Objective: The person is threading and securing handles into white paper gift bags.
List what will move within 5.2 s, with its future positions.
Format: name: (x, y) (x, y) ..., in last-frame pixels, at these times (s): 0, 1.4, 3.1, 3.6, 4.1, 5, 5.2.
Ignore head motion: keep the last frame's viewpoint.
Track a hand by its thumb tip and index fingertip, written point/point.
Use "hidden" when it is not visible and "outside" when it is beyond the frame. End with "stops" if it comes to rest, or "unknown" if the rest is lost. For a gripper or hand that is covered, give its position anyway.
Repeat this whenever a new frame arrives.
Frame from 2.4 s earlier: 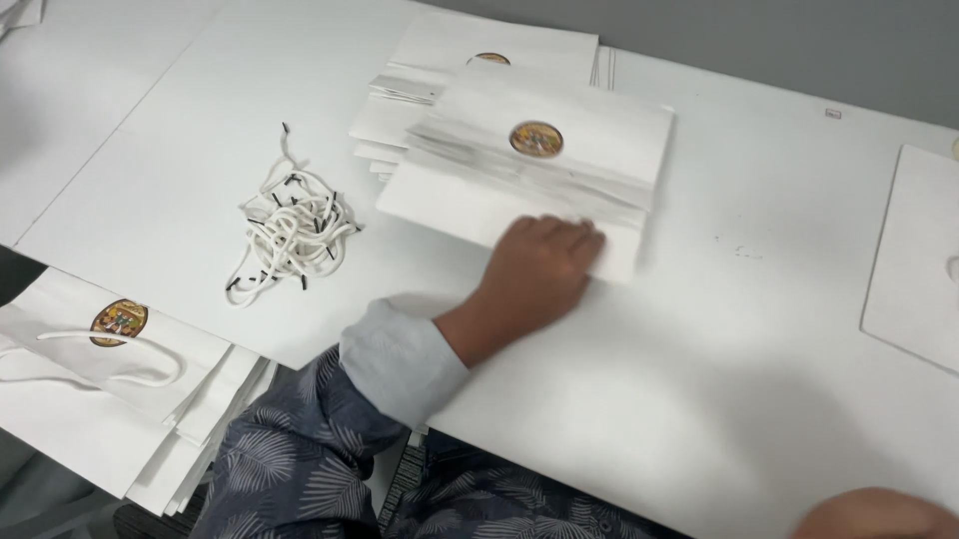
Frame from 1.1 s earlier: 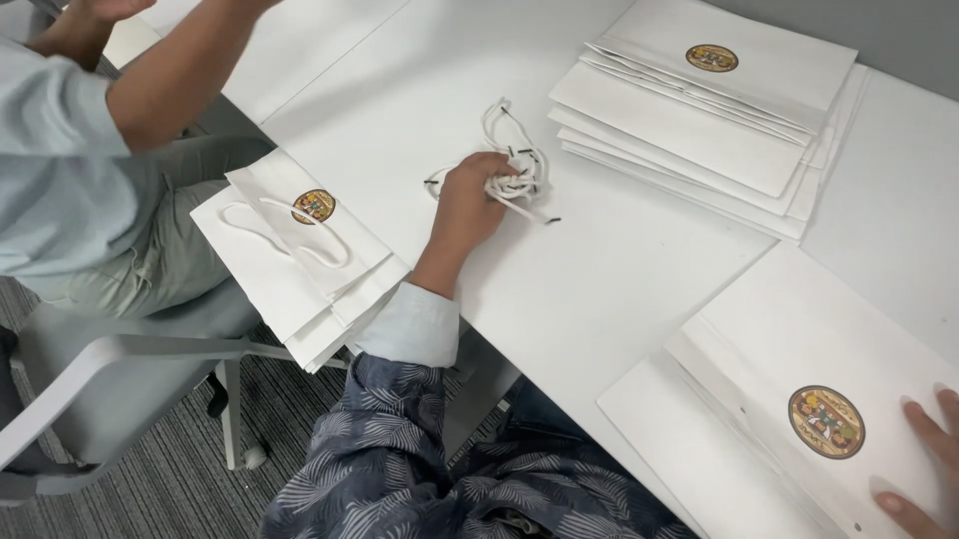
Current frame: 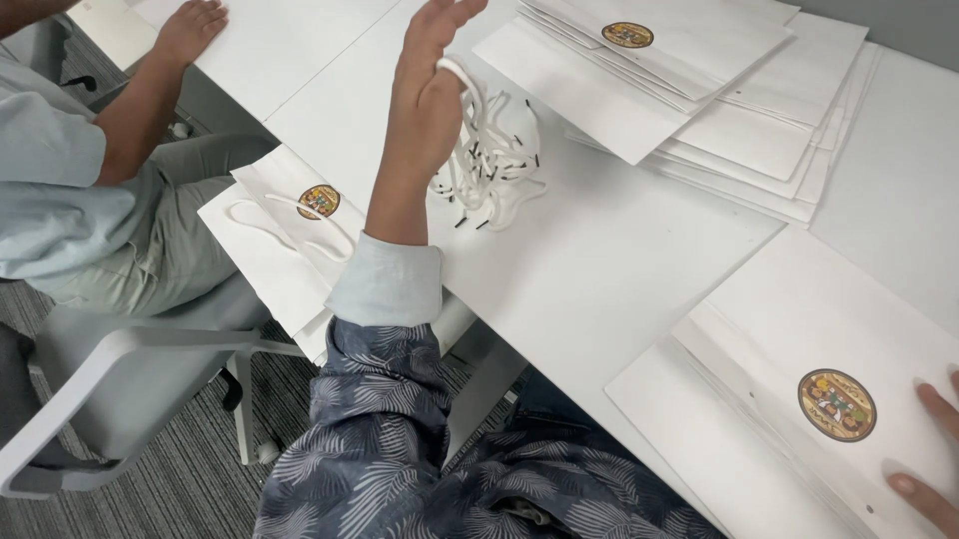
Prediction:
white paper gift bag with round logo: (809, 401) (807, 402) (844, 429) (844, 429) (807, 402) (811, 427) (801, 435)
white cord handle with black tips: hidden (609, 147) hidden hidden hidden outside (940, 392)
tangled bunch of white cords: (487, 162) (490, 164) (545, 192) (549, 180) (478, 178) stops
left hand: (448, 80)/(477, 8) (642, 146)/(690, 133) (628, 58)/(654, 95) (525, 161)/(548, 121) (777, 318)/(822, 270) (783, 403)/(836, 323) (780, 417)/(812, 330)

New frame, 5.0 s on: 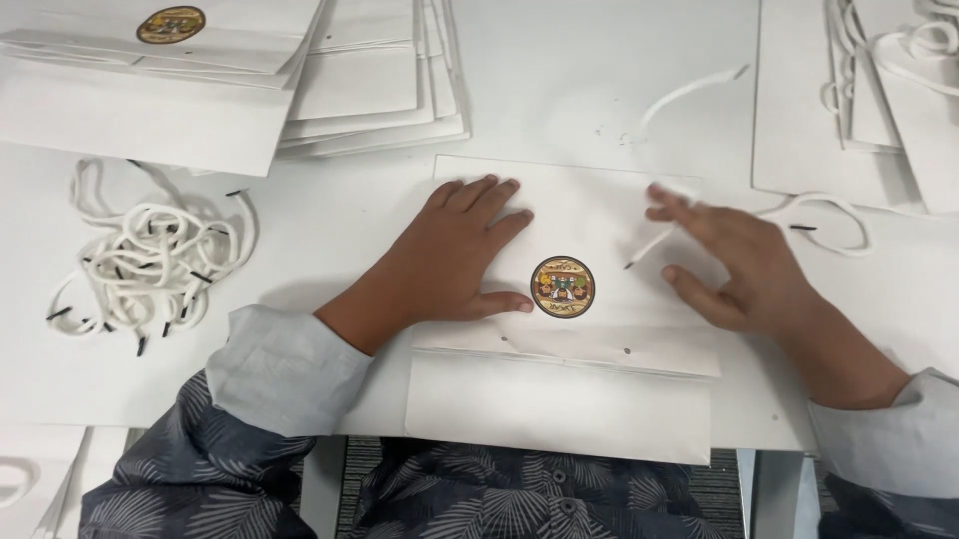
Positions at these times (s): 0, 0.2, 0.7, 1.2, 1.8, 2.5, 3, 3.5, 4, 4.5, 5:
white paper gift bag with round logo: (563, 307) (562, 319) (550, 324) (546, 314) (553, 303) stops
white cord handle with black tips: (682, 217) (618, 219) (614, 209) (607, 231) (630, 257) (621, 262) (614, 271) (651, 280) (632, 276) stops
left hand: (529, 309)/(524, 213) (533, 324)/(513, 231) (528, 372)/(548, 292) (551, 397)/(565, 352) (575, 365)/(573, 352) (580, 362)/(580, 339) (589, 366)/(563, 350) (587, 363)/(564, 352) (566, 357)/(562, 356) (587, 365)/(566, 360) (575, 360)/(554, 359)
right hand: (673, 267)/(678, 193) (655, 270)/(647, 221) (682, 253)/(669, 220) (669, 295)/(668, 285) (650, 354)/(632, 335) (638, 367)/(626, 343) (641, 353)/(618, 328) (665, 359)/(660, 357) (629, 373)/(622, 329) (643, 347)/(635, 334) (654, 333)/(640, 322)

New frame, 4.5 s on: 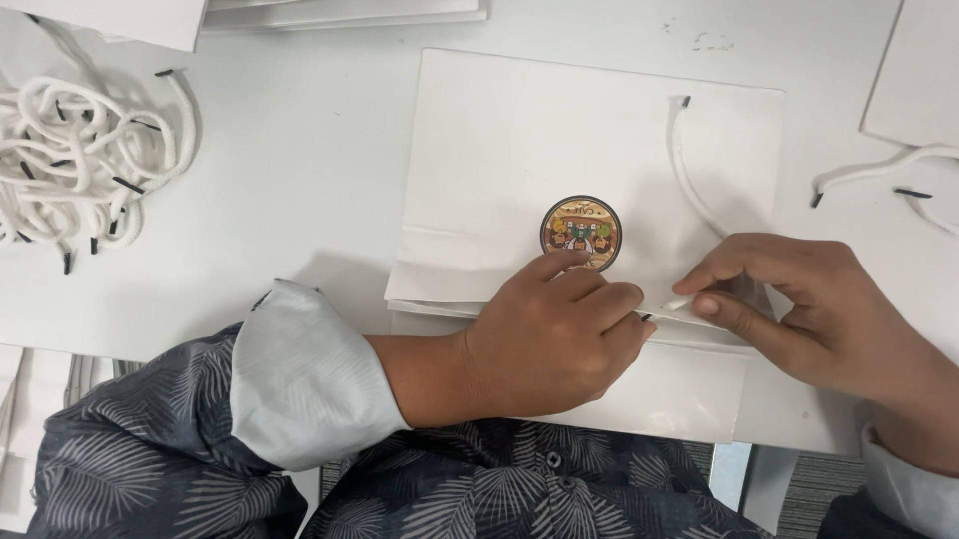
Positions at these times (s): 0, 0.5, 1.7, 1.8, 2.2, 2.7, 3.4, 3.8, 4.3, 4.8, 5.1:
white paper gift bag with round logo: (581, 247) (583, 243) (600, 258) (597, 261) (616, 267) (613, 262) (610, 260) (608, 261) (614, 262) stops
white cord handle with black tips: (722, 232) (723, 234) (756, 252) (751, 246) (704, 247) (662, 269) (621, 310) (618, 315) (662, 271) (651, 282) (657, 269)
left hand: (644, 337)/(616, 328) (625, 328)/(598, 324) (585, 339)/(609, 300) (541, 344)/(602, 258) (530, 361)/(541, 290) (521, 341)/(503, 307) (515, 315)/(489, 310) (502, 314)/(486, 312) (523, 312)/(483, 310) (547, 307)/(533, 300) (551, 316)/(538, 301)
right hand: (699, 311)/(689, 294) (715, 296)/(696, 280) (680, 149)/(692, 125) (681, 152)/(684, 142) (626, 240)/(630, 203) (626, 276)/(618, 248) (590, 282)/(572, 272) (590, 302)/(580, 285) (570, 307)/(566, 297) (588, 314)/(583, 294) (586, 316)/(590, 280)

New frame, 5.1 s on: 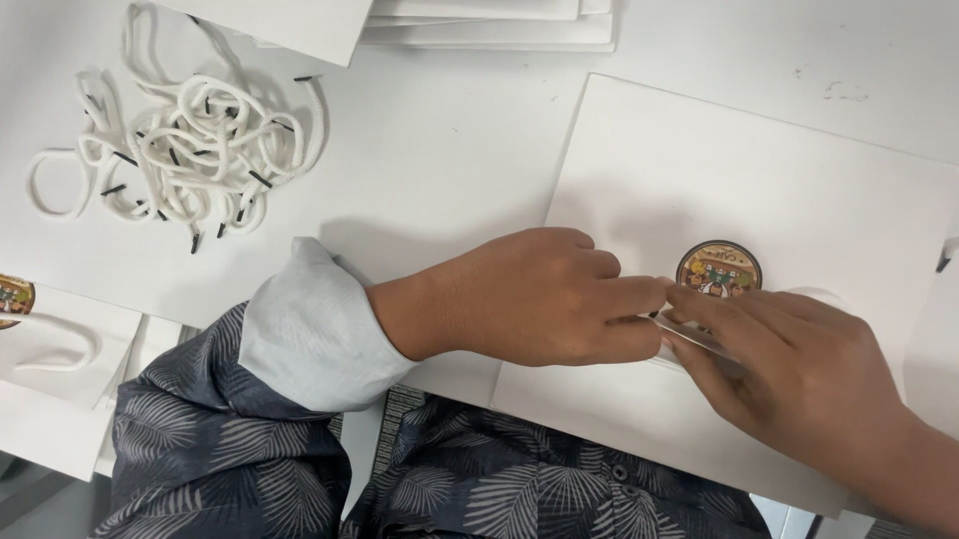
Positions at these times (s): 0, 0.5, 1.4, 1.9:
left hand: (643, 340)/(630, 323) (641, 335)/(613, 314) (647, 353)/(600, 327) (627, 332)/(615, 327)

